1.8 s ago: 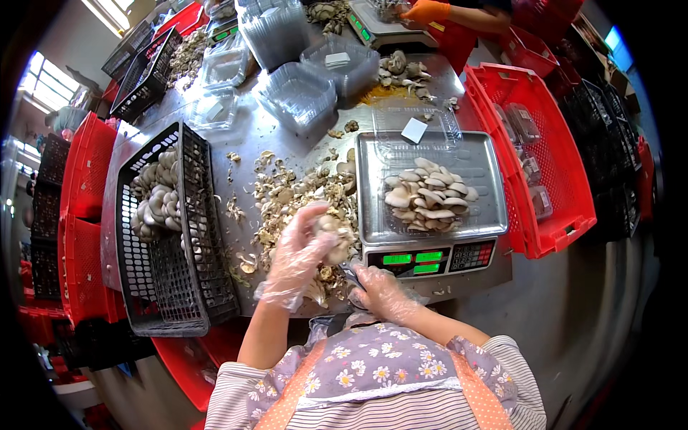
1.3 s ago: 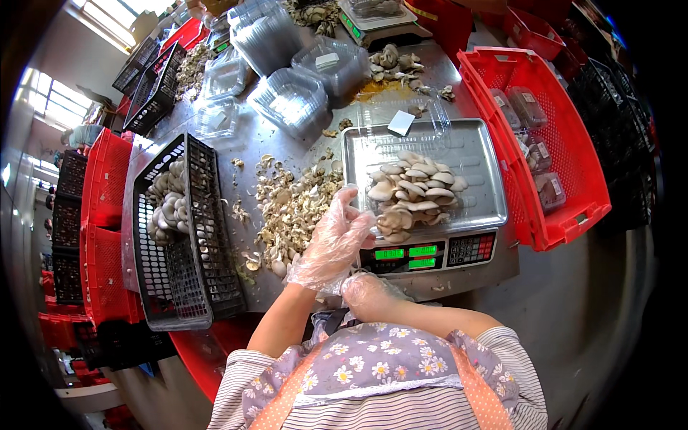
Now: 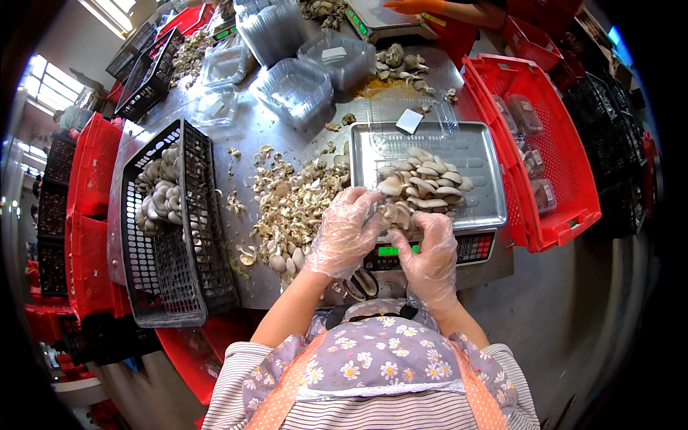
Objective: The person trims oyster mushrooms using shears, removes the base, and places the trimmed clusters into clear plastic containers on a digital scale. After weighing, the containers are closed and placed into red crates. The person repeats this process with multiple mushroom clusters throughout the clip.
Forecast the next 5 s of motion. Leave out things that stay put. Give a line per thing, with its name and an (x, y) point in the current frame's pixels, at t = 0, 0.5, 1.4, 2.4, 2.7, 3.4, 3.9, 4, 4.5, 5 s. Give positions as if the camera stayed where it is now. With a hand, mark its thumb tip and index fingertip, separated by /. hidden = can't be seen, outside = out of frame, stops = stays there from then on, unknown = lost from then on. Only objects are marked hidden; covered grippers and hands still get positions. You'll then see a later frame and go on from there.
small oyster mushroom cluster: (397, 217) (390, 205) (387, 201) hidden hidden hidden hidden hidden hidden hidden
clear clamshell container with mushrooms: (424, 185) (424, 185) (424, 185) (426, 187) (425, 187) (423, 185) (414, 177) (415, 178) (431, 197) (431, 197)
yellow rubber band: hidden hidden hidden hidden hidden hidden hidden hidden (403, 119) (427, 132)
left hand: (377, 217)/(380, 195) (385, 216)/(383, 190) (375, 211)/(372, 190) (377, 214)/(364, 184) (367, 200)/(365, 191) (402, 238)/(392, 228) (364, 212)/(354, 206) (370, 206)/(350, 190) (399, 157)/(367, 120) (380, 135)/(370, 139)
right hand: (397, 234)/(417, 213) (406, 218)/(406, 199) (397, 222)/(411, 207) (477, 202)/(475, 180) (469, 222)/(463, 215) (477, 198)/(477, 210) (409, 103)/(407, 100) (405, 105)/(405, 102) (420, 124)/(416, 126) (454, 125)/(468, 144)

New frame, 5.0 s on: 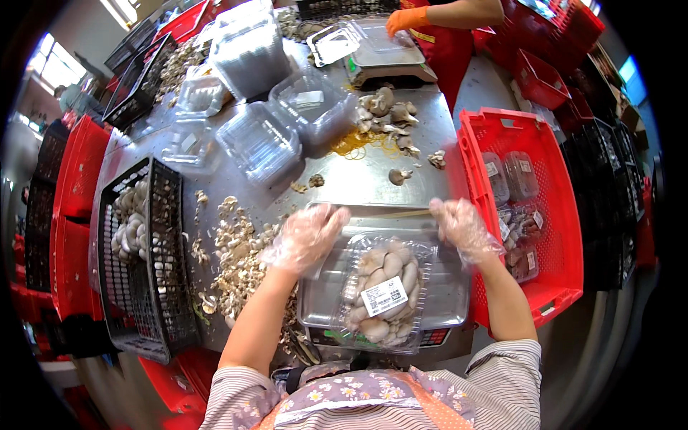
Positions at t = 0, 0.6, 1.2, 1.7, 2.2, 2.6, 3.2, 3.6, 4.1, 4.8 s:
clear clamshell container with mushrooms: (385, 290) (394, 311) (549, 258) (525, 267) (519, 231) (519, 231) hidden hidden hidden hidden
yellow rubber band: (396, 214) (410, 305) hidden hidden hidden hidden hidden hidden hidden hidden
left hand: (340, 216)/(331, 216) (336, 334)/(331, 274) (412, 318)/(419, 289) (392, 311)/(399, 291) (377, 309)/(377, 290) (340, 327)/(341, 308) (247, 340)/(245, 328) (234, 339)/(232, 329) (231, 334)/(229, 325) (217, 334)/(216, 325)
right hand: (429, 206)/(442, 227) (413, 317)/(418, 268) (559, 264)/(558, 264) (525, 264)/(542, 262) (523, 207)/(530, 202) (255, 178)/(260, 161) (248, 161)/(264, 156) (253, 164)/(267, 159) (286, 168)/(291, 161) (281, 158)/(283, 156)

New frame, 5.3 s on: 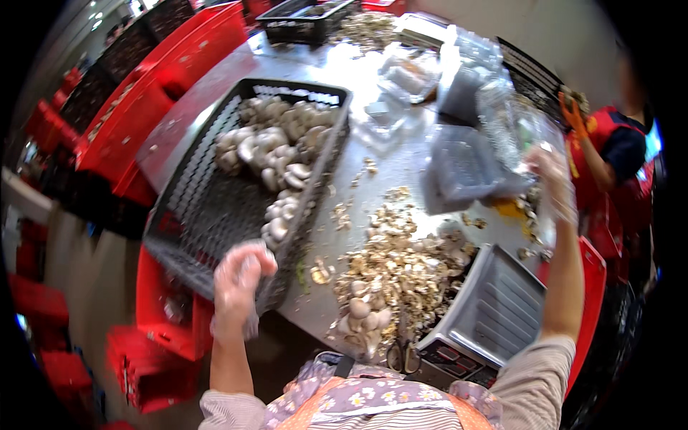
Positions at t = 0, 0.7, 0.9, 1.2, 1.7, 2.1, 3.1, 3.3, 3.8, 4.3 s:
empty clear clamshell container with label: (520, 131) (508, 308) stops
large oyster mushroom cluster: (281, 219) (287, 219) (286, 219) (279, 219) (281, 222) (276, 221) (284, 237) (352, 283) (366, 313) (359, 320)
left hand: (257, 262)/(262, 251) (299, 221)/(282, 198) (293, 221)/(284, 201) (278, 211)/(286, 203) (288, 205)/(272, 199) (282, 204)/(291, 205) (254, 225)/(288, 206) (335, 273)/(348, 238) (359, 297)/(374, 285) (319, 305)/(362, 295)
right hand: (537, 152)/(531, 159) (486, 392)/(494, 380) (487, 398)/(501, 366) (501, 394)/(515, 371) (436, 388)/(442, 368) (426, 377)/(428, 359) (365, 284)/(377, 252) (378, 265)/(368, 242) (394, 292)/(376, 279) (399, 306)/(390, 283)

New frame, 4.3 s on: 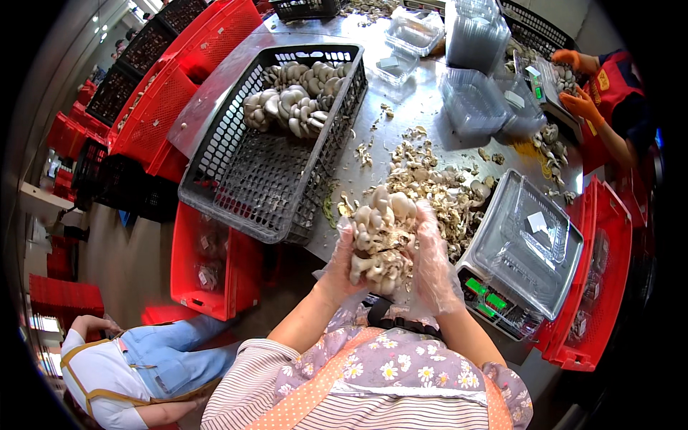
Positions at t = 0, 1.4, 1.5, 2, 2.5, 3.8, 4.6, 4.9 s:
black-handled metal shears: hidden (430, 267) (434, 270) (431, 257) (447, 267) (492, 246) (487, 237) (485, 238)
large oyster mushroom cluster: (383, 239) (371, 204) (372, 204) (393, 202) (418, 209) (425, 204) (434, 210) (433, 211)
left hand: (342, 221)/(386, 219) (334, 192)/(370, 189) (337, 195)/(369, 192) (355, 200)/(388, 191) (392, 182)/(423, 196) (397, 171)/(437, 183) (412, 171)/(454, 194) (410, 171)/(452, 197)
right hand: (420, 222)/(413, 207) (419, 286)/(436, 267) (421, 285)/(436, 271) (412, 293)/(440, 261) (440, 305)/(458, 265) (488, 278)/(506, 238) (506, 252)/(497, 227) (508, 253)/(497, 230)

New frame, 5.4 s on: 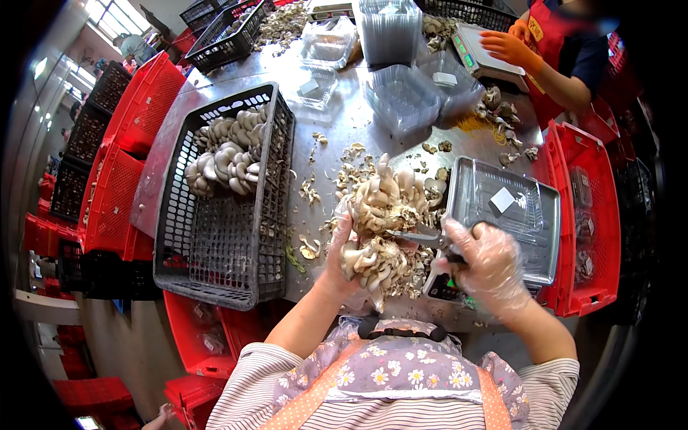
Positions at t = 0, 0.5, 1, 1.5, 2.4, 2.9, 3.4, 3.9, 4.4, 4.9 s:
black-handled metal shears: (435, 240) (417, 244) (409, 253) (391, 239) (406, 265) stops
large oyster mushroom cluster: (383, 221) (370, 217) (346, 214) (353, 221) (363, 224) (374, 226) (381, 231) (371, 230) (379, 230) (382, 231)
left hand: (340, 211)/(384, 199) (329, 215)/(367, 195) (300, 215)/(349, 191) (321, 226)/(361, 207) (344, 226)/(369, 204) (346, 225)/(376, 211) (358, 227)/(387, 213) (337, 219)/(384, 215) (353, 227)/(382, 210) (358, 224)/(385, 208)
right hand: (442, 262)/(446, 223) (426, 265)/(425, 229) (401, 282)/(416, 248) (387, 262)/(395, 234) (407, 232)/(413, 212) (391, 253)/(388, 246) (393, 244)/(392, 239) (425, 222)/(422, 205) (397, 238)/(390, 218) (404, 237)/(396, 217)

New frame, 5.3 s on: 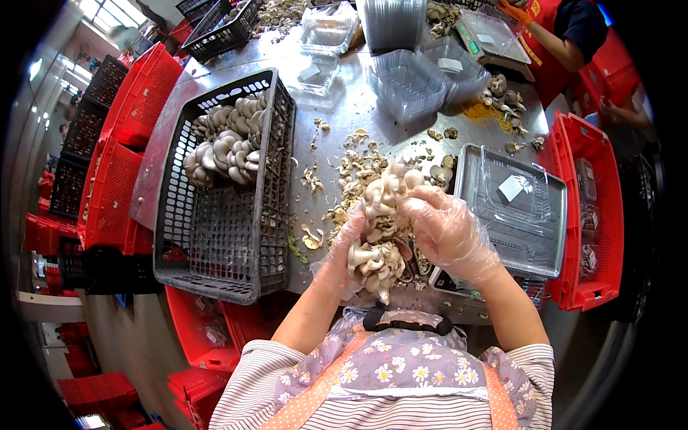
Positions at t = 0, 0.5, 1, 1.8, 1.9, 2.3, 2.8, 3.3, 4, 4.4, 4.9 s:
empty clear clamshell container with label: (513, 201) (513, 201) (513, 201) (513, 201) (513, 201) (513, 201) (513, 201) (513, 201) (513, 181) (542, 184) (542, 184)
large oyster mushroom cluster: (385, 223) (385, 224) (371, 218) (390, 208) (393, 210) (447, 209) (524, 225) (517, 247) (521, 232) (518, 244) (484, 246)
left hand: (360, 211)/(392, 198) (361, 211)/(393, 198) (338, 200)/(383, 189) (377, 195)/(395, 169) (383, 193)/(396, 169) (449, 198)/(440, 173) (514, 226)/(499, 198) (467, 321)/(485, 293) (468, 244)/(476, 237) (494, 272)/(510, 201) (489, 266)/(481, 206)
right hand: (409, 232)/(407, 213) (411, 226)/(410, 216) (410, 223)/(403, 189) (419, 201)/(426, 171) (416, 210)/(422, 174) (476, 214)/(466, 182) (550, 216)/(523, 190) (547, 227)/(509, 226) (548, 206)/(512, 205) (538, 213)/(505, 214) (532, 249)/(491, 261)

